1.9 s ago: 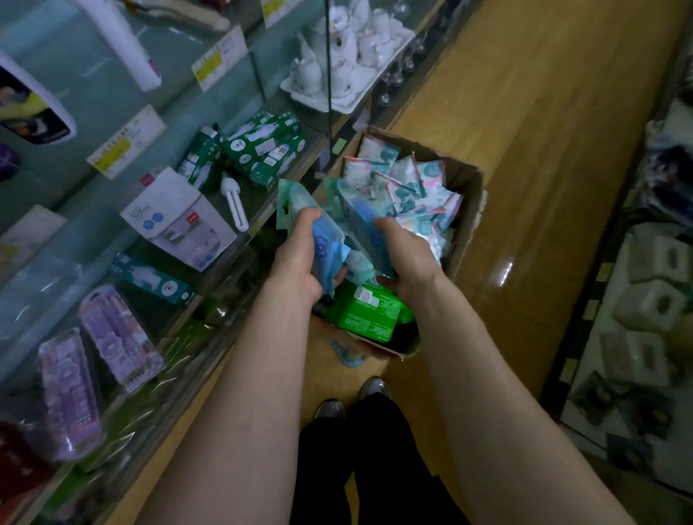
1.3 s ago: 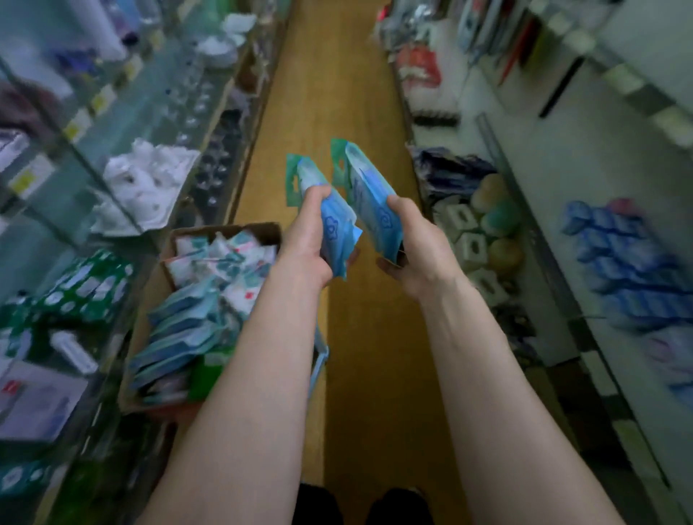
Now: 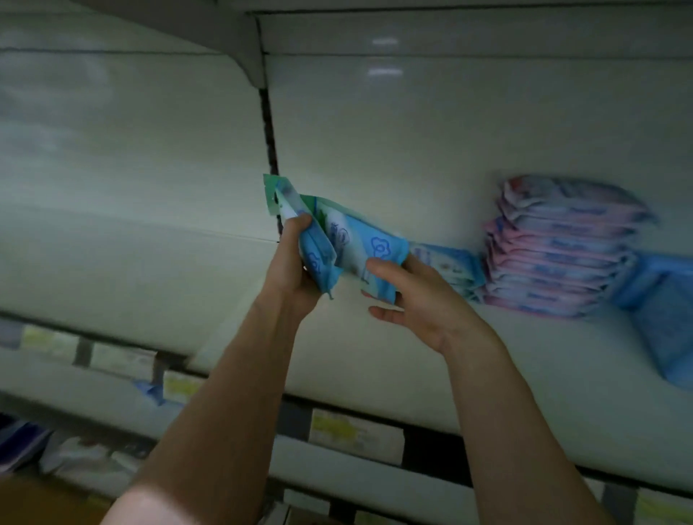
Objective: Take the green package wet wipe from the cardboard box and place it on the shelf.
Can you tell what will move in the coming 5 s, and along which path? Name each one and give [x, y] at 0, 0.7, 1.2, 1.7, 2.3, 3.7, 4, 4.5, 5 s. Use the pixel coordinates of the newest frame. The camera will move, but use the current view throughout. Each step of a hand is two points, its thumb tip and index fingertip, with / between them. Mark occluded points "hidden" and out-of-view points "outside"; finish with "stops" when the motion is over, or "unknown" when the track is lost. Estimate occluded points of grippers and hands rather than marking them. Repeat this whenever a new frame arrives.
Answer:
green and blue wet wipe pack: [307, 236] [370, 231] [387, 234] [385, 232] [401, 213] [425, 229] [427, 224] [438, 235] [434, 238]
green and blue wet wipe pack: [357, 247] [426, 241] [434, 244] [432, 257] [415, 268] stops
left hand: [319, 218]/[332, 223] [386, 212]/[392, 223] [405, 220]/[391, 237] [405, 215]/[397, 229] [416, 213]/[393, 194] [398, 219]/[399, 217] [392, 227]/[385, 227] [388, 234]/[379, 236] [384, 232]/[379, 236]
right hand: [366, 257]/[364, 254] [448, 249]/[451, 251] [458, 256]/[453, 259] [456, 271]/[479, 254] [439, 234]/[427, 246] [446, 236]/[440, 239] [449, 249]/[447, 242] [469, 255]/[463, 255] [466, 260]/[459, 264]

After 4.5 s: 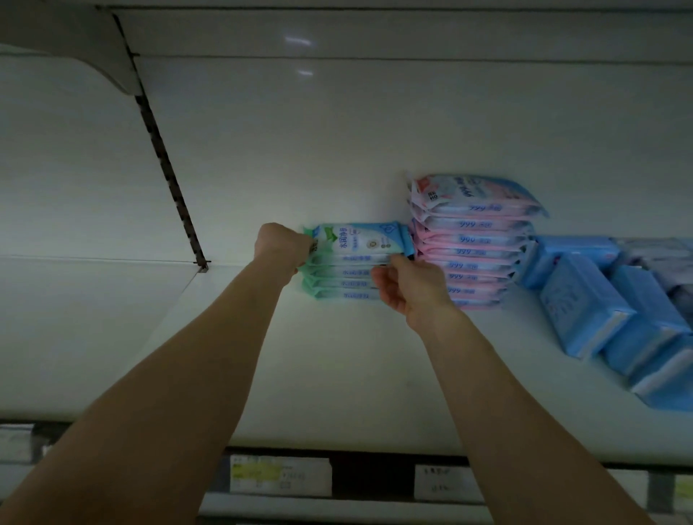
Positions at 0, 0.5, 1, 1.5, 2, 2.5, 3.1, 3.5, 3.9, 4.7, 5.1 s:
green and blue wet wipe pack: [357, 241] [355, 244] [356, 243] [353, 244] [342, 245] [343, 244] [335, 245] [339, 245] [343, 246] stops
left hand: [309, 244]/[298, 249] [305, 243]/[300, 247] [353, 238]/[315, 243] [347, 243]/[321, 257] [317, 234]/[295, 242] [328, 243]/[312, 245] [323, 242]/[297, 236] [332, 239]/[309, 233] [340, 240]/[315, 237] [316, 241]/[312, 222] [188, 317]/[165, 300]
right hand: [389, 260]/[382, 260] [386, 264]/[380, 269] [393, 300]/[385, 301] [387, 304]/[377, 295] [383, 263]/[384, 266] [372, 253]/[371, 241] [350, 259]/[343, 236] [351, 261]/[345, 237] [359, 260]/[350, 237] [353, 256]/[343, 234] [217, 330]/[199, 306]

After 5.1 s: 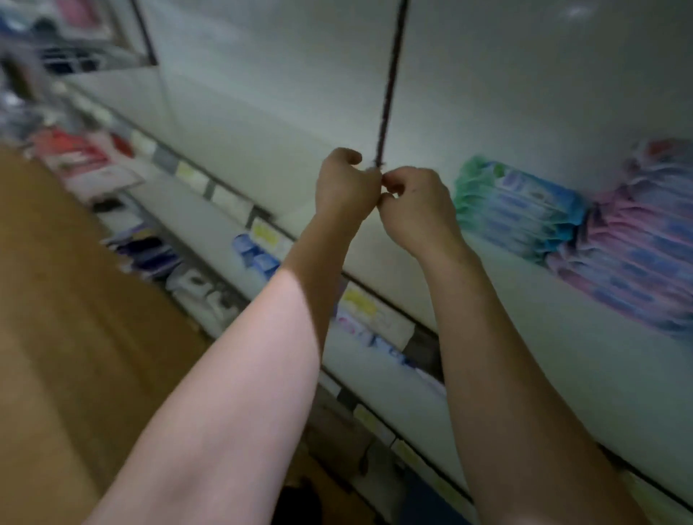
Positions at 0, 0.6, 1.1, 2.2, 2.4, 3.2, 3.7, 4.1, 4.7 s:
left hand: [368, 174]/[356, 159] outside unknown
right hand: [385, 189]/[379, 168] outside unknown

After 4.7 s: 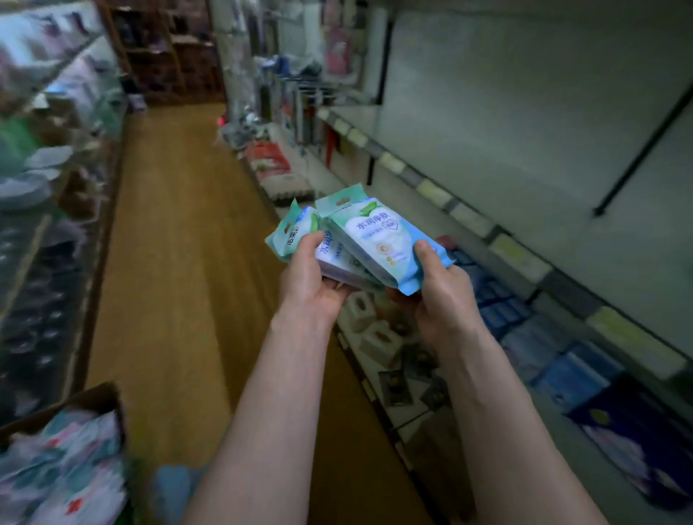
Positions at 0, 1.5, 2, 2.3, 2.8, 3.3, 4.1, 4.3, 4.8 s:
green and blue wet wipe pack: [322, 249] outside outside outside outside outside outside stops
green and blue wet wipe pack: [381, 238] outside outside outside outside stops
left hand: [331, 234]/[335, 234] outside outside outside outside outside outside outside outside
right hand: [413, 243]/[397, 251] outside outside outside outside outside outside outside outside

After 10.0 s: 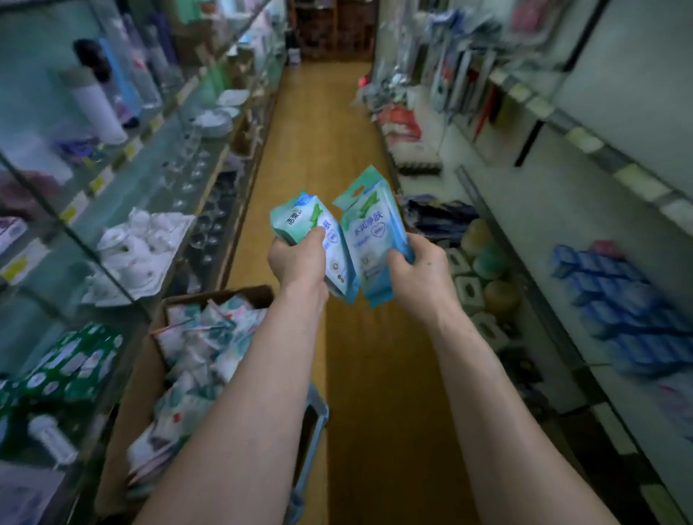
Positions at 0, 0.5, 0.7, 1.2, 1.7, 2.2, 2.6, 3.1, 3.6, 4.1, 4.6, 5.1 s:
green and blue wet wipe pack: [319, 244] [688, 192] outside outside outside outside outside outside outside outside outside outside
green and blue wet wipe pack: [375, 236] outside outside outside outside outside outside outside outside stops
left hand: [323, 233]/[312, 222] [690, 187]/[663, 176] outside outside outside outside outside outside outside outside outside outside
right hand: [393, 247]/[384, 244] outside outside outside outside outside outside outside outside outside outside outside

